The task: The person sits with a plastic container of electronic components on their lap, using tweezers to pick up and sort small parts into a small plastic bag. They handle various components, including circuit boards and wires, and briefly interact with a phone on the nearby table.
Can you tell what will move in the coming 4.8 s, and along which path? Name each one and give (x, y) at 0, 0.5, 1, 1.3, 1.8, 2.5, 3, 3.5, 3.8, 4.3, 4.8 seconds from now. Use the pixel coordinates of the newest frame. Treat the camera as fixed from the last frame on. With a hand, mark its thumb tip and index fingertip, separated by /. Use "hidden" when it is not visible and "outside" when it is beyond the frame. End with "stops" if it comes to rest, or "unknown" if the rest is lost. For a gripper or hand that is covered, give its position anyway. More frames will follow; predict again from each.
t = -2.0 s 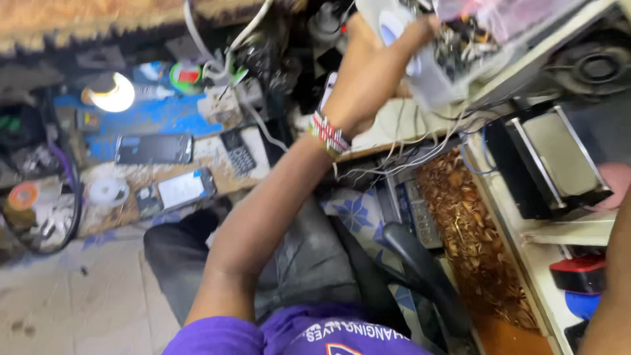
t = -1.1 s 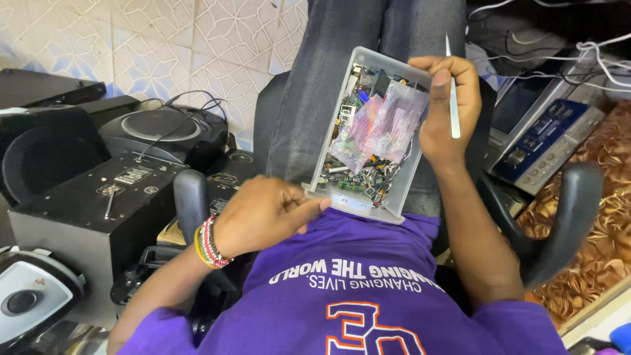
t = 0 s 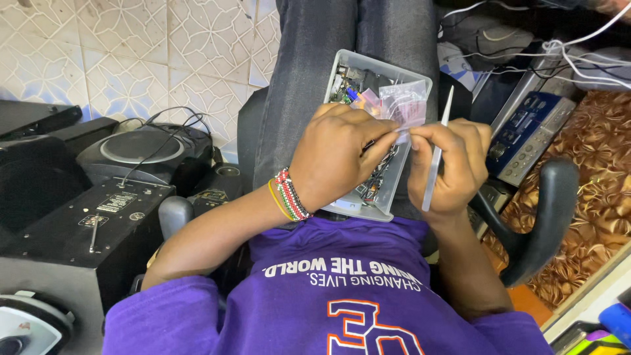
metal tweezers: (438, 151) (434, 140) (437, 144) (439, 146) (436, 152) (438, 154) (461, 171) (473, 184) (474, 209) (498, 242) (525, 252)
white component tape strip: hidden hidden hidden hidden hidden hidden hidden hidden (434, 185) (431, 201) (441, 206)
pink zip bag with black strip: (403, 106) (400, 103) (393, 104) (394, 103) (399, 104) (408, 116) (417, 128) (419, 145) (411, 140) (385, 131) (375, 146)
left hand: (397, 139)/(397, 129) (398, 128)/(397, 132) (398, 130)/(400, 126) (398, 132)/(402, 127) (401, 131)/(406, 122) (403, 142)/(420, 103) (401, 128)/(425, 123) (405, 147)/(432, 141) (389, 145)/(419, 129) (360, 140)/(386, 123) (368, 155)/(383, 147)
right hand: (419, 139)/(418, 131) (413, 123)/(412, 118) (417, 120)/(411, 115) (412, 121)/(414, 115) (406, 133)/(415, 128) (418, 135)/(419, 132) (435, 174)/(439, 151) (432, 179)/(449, 169) (440, 196)/(448, 197) (459, 229)/(462, 231) (459, 228)/(476, 244)

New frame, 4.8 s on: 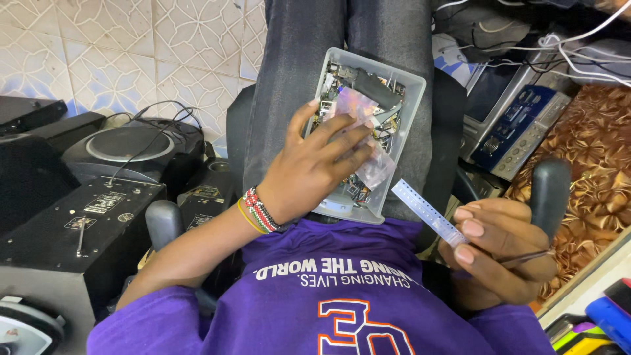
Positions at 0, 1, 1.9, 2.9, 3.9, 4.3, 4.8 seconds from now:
metal tweezers: (513, 262) (467, 184) (461, 185) (494, 161) (486, 159) (495, 202) (507, 185)
white component tape strip: (430, 213) (394, 177) (393, 180) (444, 129) (436, 125) (445, 151) (457, 144)
pink zip bag with black strip: (365, 148) (340, 143) (340, 143) (366, 153) (307, 84) (310, 86) (261, 132)
left hand: (357, 157)/(373, 148) (376, 191)/(390, 195) (372, 195)/(387, 196) (344, 190)/(374, 126) (278, 77)/(337, 42) (285, 77)/(340, 46) (233, 104)/(296, 82)
right hand: (447, 237)/(464, 252) (434, 184)/(449, 165) (416, 187)/(436, 168) (455, 141)/(477, 133) (445, 138)/(471, 125) (458, 175)/(484, 163) (469, 160)/(496, 150)

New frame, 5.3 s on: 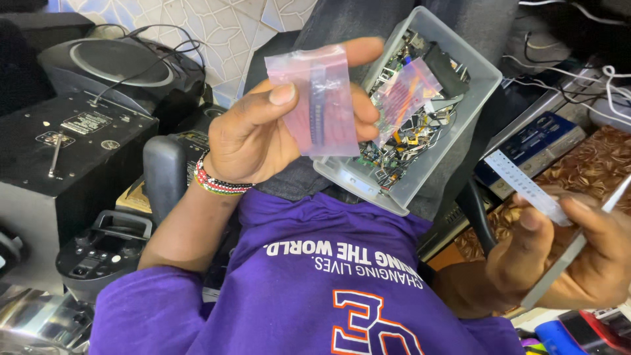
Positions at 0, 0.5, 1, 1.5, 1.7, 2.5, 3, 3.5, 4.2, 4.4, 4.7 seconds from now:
metal tweezers: (577, 245) (570, 321) (569, 307) (561, 254) (494, 242) (443, 231) (527, 170) (423, 126) (389, 208) (425, 178) (406, 100)
white component tape strip: (527, 187) (565, 222) (567, 209) (504, 197) (431, 194) (403, 174) (358, 101) (347, 102) (320, 136) (320, 132) (312, 135)
pink zip bag with black strip: (315, 103) (309, 121) (327, 135) (349, 147) (362, 156) (389, 165) (344, 101) (336, 114) (310, 147) (310, 144) (303, 147)
pink zip bag: (404, 97) (404, 97) (404, 97) (404, 97) (404, 97) (404, 97) (404, 97) (389, 120) (358, 179) (346, 188) (346, 188)
left hand: (291, 95)/(369, 50) (356, 121)/(339, 103) (378, 134)/(351, 121) (394, 137)/(370, 126) (401, 142)/(377, 126) (415, 168)/(414, 149) (371, 99)/(360, 86) (364, 111)/(351, 98) (339, 133)/(326, 119) (340, 132)/(327, 117) (334, 131)/(322, 117)
right hand: (538, 210)/(571, 204) (572, 257)/(546, 257) (576, 236)/(555, 249) (525, 219)/(549, 216) (446, 200)/(467, 203) (405, 196)/(420, 183) (527, 144)/(529, 110) (386, 130)/(406, 103) (356, 209)/(362, 183) (408, 185)/(401, 133) (380, 96)/(385, 66)

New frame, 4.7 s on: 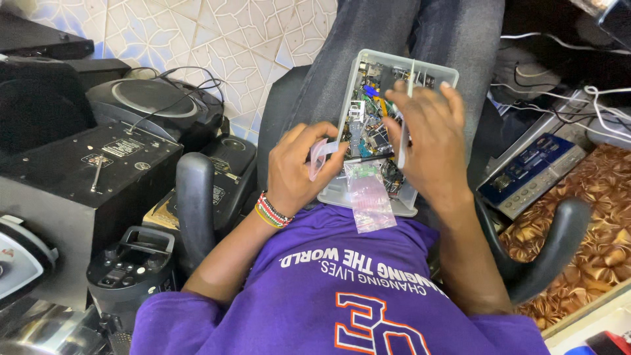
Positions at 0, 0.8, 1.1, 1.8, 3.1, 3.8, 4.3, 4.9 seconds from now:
clear plastic container of electronic parts: (390, 131) (361, 134) (351, 137) (348, 130) (346, 121) (346, 123) (345, 123) (348, 132)
metal tweezers: (406, 118) (436, 178) (425, 151) (416, 127) (380, 193) (435, 151) (444, 144) (392, 143)
white component tape strip: (326, 150) (297, 150) (290, 143) (284, 138) (291, 122) (291, 121) (288, 124) (233, 108)
pink zip bag with black strip: (318, 160) (292, 158) (286, 151) (282, 146) (287, 132) (287, 131) (285, 133) (238, 148)
pink zip bag: (370, 197) (370, 197) (370, 197) (370, 197) (346, 194) (412, 152) (396, 140) (343, 162)
left hand: (345, 146)/(335, 134) (318, 147)/(304, 135) (309, 149)/(296, 135) (309, 146)/(291, 133) (315, 139)/(297, 129) (316, 139)/(298, 130) (316, 140)/(297, 131) (237, 120)/(272, 110)
right hand: (383, 116)/(387, 91) (424, 180)/(411, 146) (406, 148)/(408, 121) (389, 128)/(401, 102) (356, 195)/(357, 189) (444, 142)/(424, 150) (421, 142)/(430, 127) (376, 153)/(374, 128)

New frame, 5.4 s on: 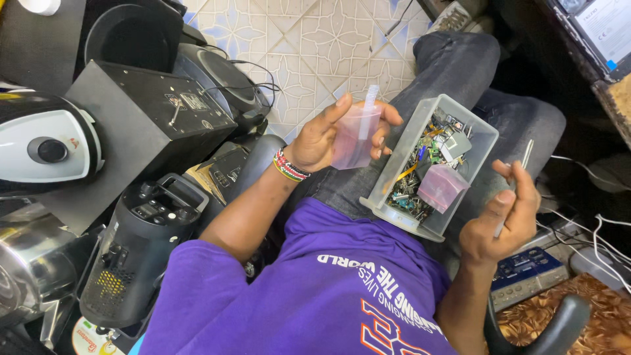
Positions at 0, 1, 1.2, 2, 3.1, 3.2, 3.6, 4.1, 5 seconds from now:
metal tweezers: (513, 189) (389, 180) (439, 155) (432, 148) (445, 159) (441, 159) (434, 166) (454, 177) (593, 203)
white component tape strip: (367, 112) (374, 102) (378, 111) (382, 153) (392, 159) (396, 162) (405, 166) (417, 181) (526, 188)
pink zip bag with black strip: (355, 136) (360, 135) (362, 139) (377, 152) (381, 163) (384, 167) (384, 170) (381, 183) (344, 142)
left hand: (345, 97)/(399, 122) (373, 123)/(408, 108) (381, 133)/(410, 115) (397, 161)/(413, 149) (401, 167)/(413, 153) (403, 167)/(414, 149) (397, 160)/(420, 139) (409, 184)/(425, 166) (329, 96)/(395, 98)
right hand: (507, 196)/(518, 164) (381, 185)/(382, 158) (419, 173)/(417, 147) (404, 162)/(405, 152) (418, 173)/(426, 161) (410, 175)/(423, 159) (408, 174)/(417, 161) (428, 188)/(440, 175) (542, 223)/(568, 196)

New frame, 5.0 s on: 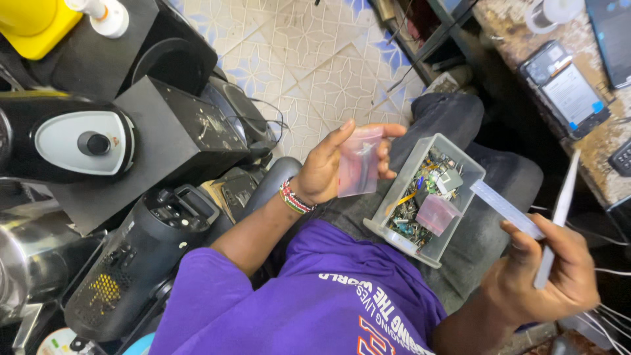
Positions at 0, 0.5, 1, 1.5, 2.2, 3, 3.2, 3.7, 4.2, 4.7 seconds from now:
metal tweezers: (558, 221) (531, 212) (526, 213) (525, 216) (516, 217) (513, 217) (510, 216) (514, 220) (508, 220) (505, 220)
white component tape strip: (507, 209) (485, 191) (482, 194) (483, 195) (473, 197) (469, 197) (467, 198) (469, 200) (464, 200) (459, 201)
pink zip bag with black strip: (359, 162) (362, 168) (361, 176) (369, 187) (391, 168) (392, 171) (395, 175) (414, 183) (407, 180) (405, 179)
left hand: (352, 123)/(402, 131) (355, 124)/(413, 137) (383, 169)/(414, 148) (400, 182)/(395, 173) (411, 186)/(400, 167) (413, 189)/(400, 174) (418, 192)/(406, 179) (432, 200)/(424, 185) (423, 195)/(418, 181) (420, 194)/(417, 182)
right hand: (520, 235)/(540, 218) (498, 209)/(516, 201) (493, 211)/(513, 203) (492, 213)/(511, 205) (486, 216)/(501, 206) (481, 216)/(496, 206) (480, 217)/(493, 207) (481, 220)/(496, 209) (477, 221)/(491, 210) (471, 221)/(488, 211)

